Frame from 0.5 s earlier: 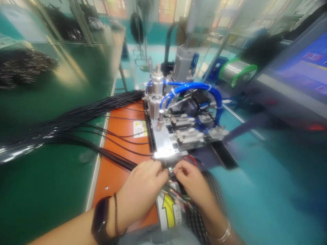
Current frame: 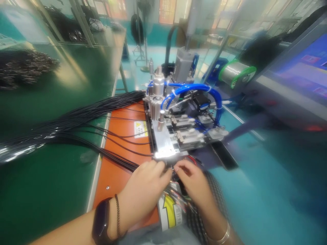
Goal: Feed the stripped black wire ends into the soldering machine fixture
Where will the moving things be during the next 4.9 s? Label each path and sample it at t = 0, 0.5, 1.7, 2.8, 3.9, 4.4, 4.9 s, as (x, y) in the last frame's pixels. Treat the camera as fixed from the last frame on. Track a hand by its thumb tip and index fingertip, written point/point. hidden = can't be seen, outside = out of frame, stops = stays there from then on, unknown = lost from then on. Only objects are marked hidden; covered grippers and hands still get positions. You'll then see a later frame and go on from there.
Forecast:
bunch of black wires with stripped ends: (122, 161) (120, 161) (114, 166) (114, 169) (118, 163) (119, 163) (121, 163)
left hand: (159, 181)/(170, 174) (158, 183)/(167, 178) (147, 193)/(159, 178) (155, 183)/(161, 190) (161, 178)/(171, 173) (158, 181)/(170, 173) (159, 182)/(171, 173)
right hand: (176, 166)/(174, 170) (175, 166)/(171, 166) (178, 199)/(169, 195) (175, 183)/(172, 181) (176, 170)/(174, 176) (175, 169)/(176, 176) (173, 167)/(173, 169)

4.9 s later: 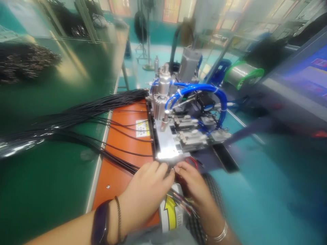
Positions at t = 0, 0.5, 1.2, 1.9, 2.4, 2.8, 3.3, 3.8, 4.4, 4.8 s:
bunch of black wires with stripped ends: (122, 163) (119, 164) (114, 162) (114, 168) (114, 165) (115, 165) (116, 164) stops
left hand: (160, 183)/(172, 174) (155, 187)/(160, 187) (148, 184)/(154, 183) (159, 188)/(166, 190) (161, 181)/(163, 187) (161, 180)/(163, 188) (158, 186)/(166, 184) (159, 184)/(173, 175) (158, 184)/(169, 178) (159, 186)/(172, 176)
right hand: (175, 168)/(175, 170) (176, 166)/(175, 171) (173, 201)/(162, 199) (163, 187)/(163, 195) (179, 176)/(177, 177) (180, 172)/(176, 177) (175, 173)/(170, 179) (178, 170)/(176, 176) (177, 172)/(177, 176) (177, 166)/(175, 170)

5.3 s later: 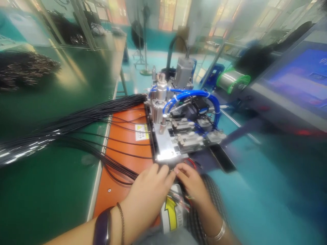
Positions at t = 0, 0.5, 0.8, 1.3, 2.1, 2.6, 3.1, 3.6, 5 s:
bunch of black wires with stripped ends: (121, 167) (120, 170) (119, 173) (118, 177) (121, 172) (122, 175) (116, 171) (116, 163) (117, 164)
left hand: (160, 185)/(172, 174) (156, 190)/(162, 187) (153, 198)/(158, 191) (154, 201)/(160, 189) (154, 191)/(173, 172) (146, 199)/(162, 182) (145, 200)/(157, 194) (148, 182)/(162, 170) (155, 187)/(168, 181)
right hand: (174, 169)/(174, 172) (174, 167)/(175, 173) (174, 168)/(173, 169) (170, 172)/(173, 178) (174, 169)/(176, 174) (179, 206)/(171, 201) (168, 216)/(164, 213) (169, 183)/(169, 181) (179, 177)/(177, 186)

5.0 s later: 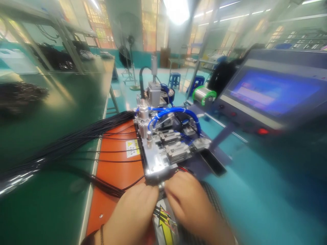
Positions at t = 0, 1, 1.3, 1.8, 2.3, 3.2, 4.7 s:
left hand: (147, 205)/(159, 196) (156, 199)/(168, 196) (150, 196)/(165, 188) (143, 198)/(160, 195) (143, 200)/(163, 192) (141, 200)/(162, 190) (147, 201)/(164, 187)
right hand: (168, 190)/(167, 200) (162, 181)/(164, 191) (166, 185)/(162, 187) (168, 185)/(169, 190) (167, 185)/(166, 188) (168, 185)/(169, 189) (169, 185)/(169, 190)

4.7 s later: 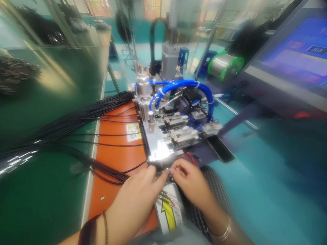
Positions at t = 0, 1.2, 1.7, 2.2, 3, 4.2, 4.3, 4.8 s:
bunch of black wires with stripped ends: (110, 172) (111, 173) (108, 171) (109, 174) (109, 175) (101, 173) (102, 175) (99, 175)
left hand: (148, 186)/(167, 172) (148, 189)/(167, 172) (144, 189)/(155, 186) (148, 193)/(154, 187) (151, 206)/(154, 194) (151, 186)/(160, 185) (153, 184)/(162, 185) (154, 183)/(157, 186)
right hand: (173, 171)/(173, 175) (172, 167)/(172, 173) (172, 169)/(165, 169) (168, 166)/(172, 173) (175, 174)/(172, 170) (166, 181)/(160, 185) (168, 181)/(163, 181) (169, 187)/(163, 189)

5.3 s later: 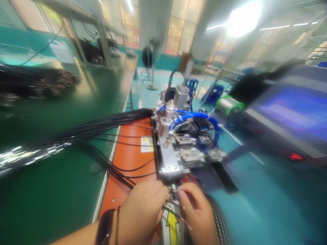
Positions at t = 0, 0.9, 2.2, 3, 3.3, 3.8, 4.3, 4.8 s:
bunch of black wires with stripped ends: (121, 177) (120, 180) (125, 171) (126, 172) (125, 172) (125, 175) (125, 178) (121, 179)
left hand: (163, 198)/(164, 204) (162, 200)/(166, 205) (157, 193)/(173, 192) (159, 195)/(173, 188) (159, 198)/(174, 188) (159, 197)/(174, 188) (156, 201)/(164, 201) (147, 208)/(158, 201)
right hand: (180, 192)/(177, 195) (174, 190)/(172, 195) (178, 190)/(177, 191) (180, 184)/(175, 183) (178, 182)/(175, 183) (177, 182)/(175, 183) (177, 181)/(177, 186) (179, 185)/(176, 190)

